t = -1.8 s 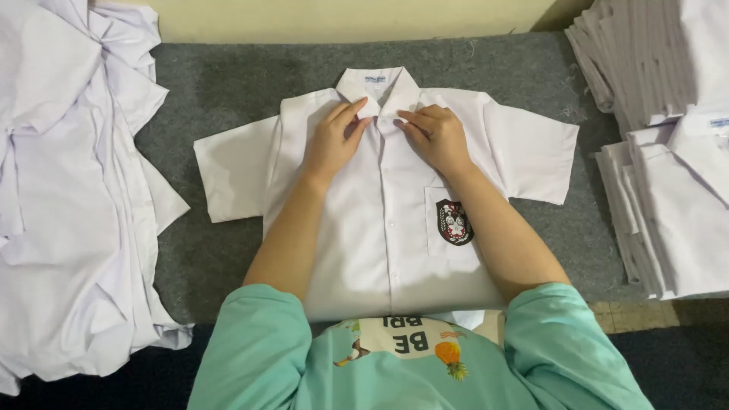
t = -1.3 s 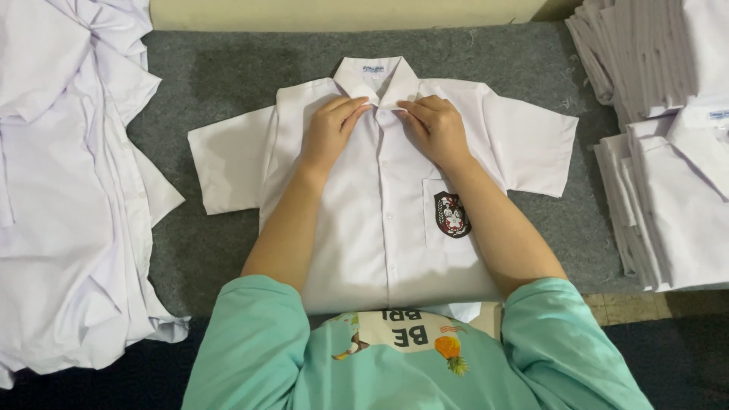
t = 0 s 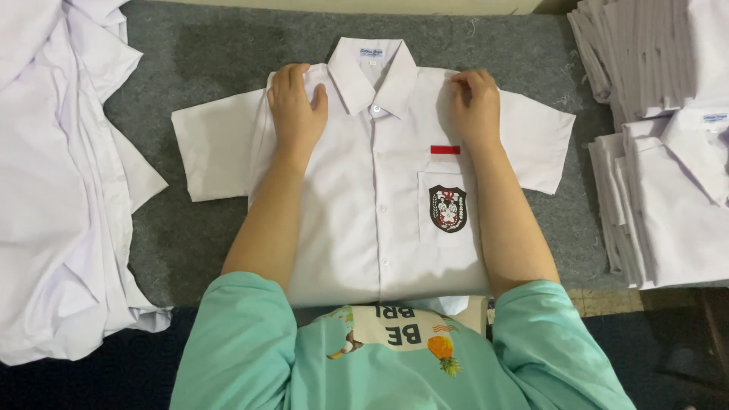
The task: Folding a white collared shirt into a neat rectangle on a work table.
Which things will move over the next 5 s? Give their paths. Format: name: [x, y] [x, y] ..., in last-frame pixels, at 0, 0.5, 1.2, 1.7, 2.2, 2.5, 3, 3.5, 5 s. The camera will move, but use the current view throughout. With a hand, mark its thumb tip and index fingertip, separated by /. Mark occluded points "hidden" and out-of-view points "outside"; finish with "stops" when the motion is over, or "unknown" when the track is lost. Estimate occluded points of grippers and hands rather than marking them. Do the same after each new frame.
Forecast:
left hand: [319, 87]/[309, 69] [360, 93]/[347, 56] [340, 88]/[322, 61] [273, 74]/[274, 68] [176, 107]/[172, 114] [155, 126]/[147, 118] [262, 94]/[251, 82] [240, 83]/[228, 79] [214, 166]/[175, 146]
right hand: [459, 86]/[452, 83] [431, 95]/[433, 66] [420, 94]/[427, 71] [446, 90]/[451, 69] [553, 136]/[583, 110] [596, 148]/[602, 122] [553, 112]/[553, 97] [555, 92]/[563, 93] [541, 150]/[579, 137]

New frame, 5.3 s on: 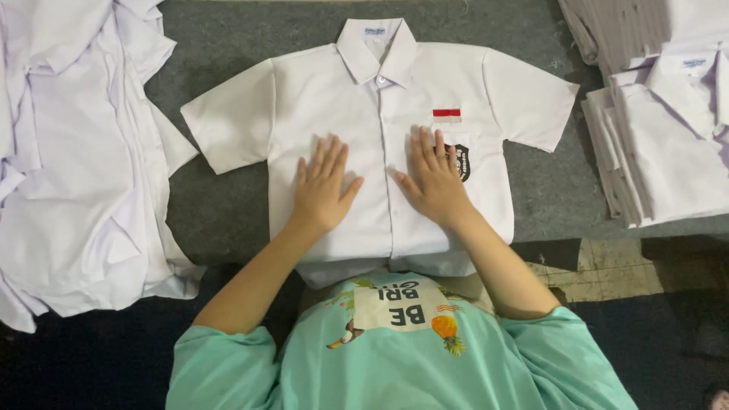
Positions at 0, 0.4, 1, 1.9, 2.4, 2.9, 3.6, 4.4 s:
left hand: [361, 181]/[345, 148] [298, 215]/[277, 183] [391, 114]/[376, 90] [374, 105]/[371, 78] [371, 76]/[360, 53] [366, 70]/[352, 44] [325, 84]/[296, 62] [338, 88]/[312, 64]
right hand: [394, 175]/[412, 138] [462, 192]/[485, 165] [389, 124]/[403, 98] [398, 94]/[402, 88] [397, 72]/[403, 43] [405, 69]/[410, 41] [480, 74]/[507, 52] [475, 83]/[488, 65]

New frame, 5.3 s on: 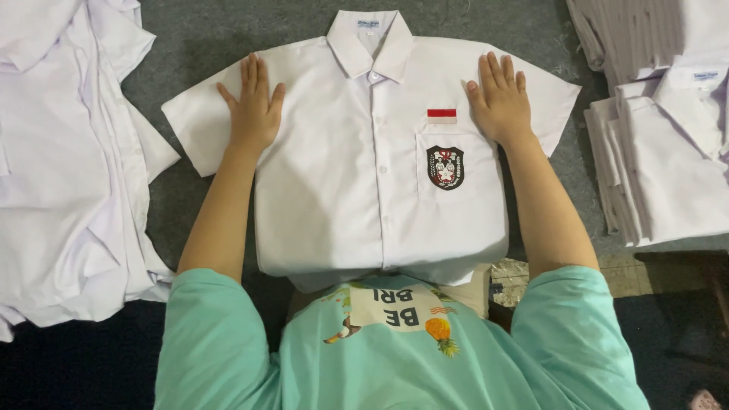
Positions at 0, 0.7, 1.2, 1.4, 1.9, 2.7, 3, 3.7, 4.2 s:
left hand: [282, 84]/[260, 57] [265, 96]/[245, 73] [258, 101]/[256, 102] [263, 99]/[249, 81] [269, 89]/[252, 60] [268, 93]/[260, 63] [269, 83]/[259, 57] [269, 55]/[269, 61] [287, 43]/[290, 52]
right hand: [471, 82]/[484, 57] [538, 80]/[555, 64] [511, 77]/[520, 60] [516, 74]/[515, 65] [519, 73]/[511, 68] [518, 73]/[507, 73] [519, 73]/[509, 72] [520, 73]/[511, 72] [525, 66]/[511, 71]

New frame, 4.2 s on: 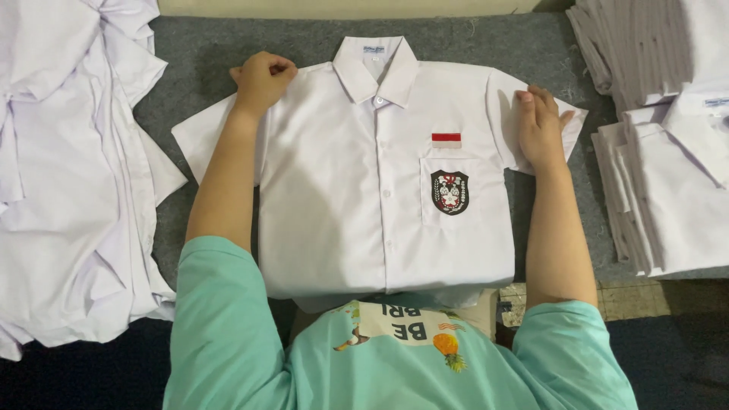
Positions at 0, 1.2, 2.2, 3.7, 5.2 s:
white collared shirt with pocket badge: [385, 178] [386, 180] [387, 178] [378, 179] outside
left hand: [294, 69]/[297, 78] [338, 207]/[336, 195] [292, 257]/[268, 224] [487, 92]/[471, 55] [89, 99]/[31, 90]
right hand: [528, 94]/[514, 96] [515, 102]/[521, 87] [478, 250]/[504, 224] [502, 288]/[504, 288] outside

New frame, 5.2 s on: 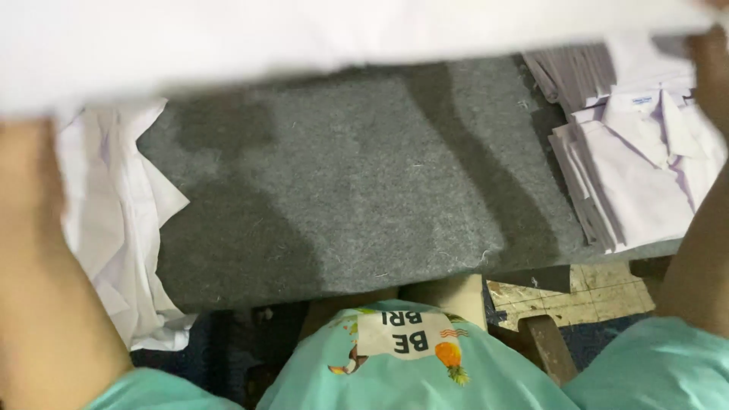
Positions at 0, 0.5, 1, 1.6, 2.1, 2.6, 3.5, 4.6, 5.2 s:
white collared shirt with pocket badge: [364, 28] [369, 156] [377, 185] [381, 190] [382, 187] [383, 186] [376, 165] [372, 159] [372, 168]
left hand: [123, 129]/[78, 122] [234, 278]/[237, 267] [200, 205]/[196, 181] [261, 71]/[252, 97] [257, 45]/[241, 79] [252, 55]/[235, 80] [236, 74]/[216, 66] [238, 251]/[244, 246] [246, 300]/[244, 318]
right hand: [645, 53]/[654, 38] [536, 234]/[512, 224] [533, 203]/[527, 198] [498, 76]/[508, 82] [500, 67]/[505, 76] [498, 62]/[508, 79] [496, 63]/[510, 51] [546, 217]/[556, 219] [508, 217]/[508, 219]

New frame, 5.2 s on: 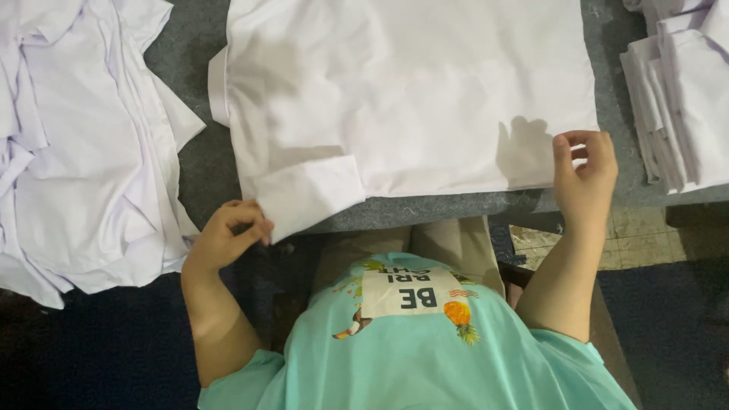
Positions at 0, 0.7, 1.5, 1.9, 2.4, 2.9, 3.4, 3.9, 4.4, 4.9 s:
white collared shirt with pocket badge: [404, 82] [404, 87] [404, 77] [405, 79] [401, 79] [402, 83] [397, 84] [399, 84] [396, 83] [391, 91]
left hand: [268, 223]/[267, 241] [364, 154]/[361, 129] [274, 154]/[256, 132] [408, 109]/[405, 75] [318, 78]/[304, 49] [409, 37]/[403, 12] outside [403, 8]/outside outside outside
right hand: [564, 140]/[563, 143] [398, 154]/[398, 131] [589, 140]/[613, 124] [420, 110]/[428, 71] [532, 48]/[548, 27] [418, 29]/outside outside [405, 3]/outside outside outside

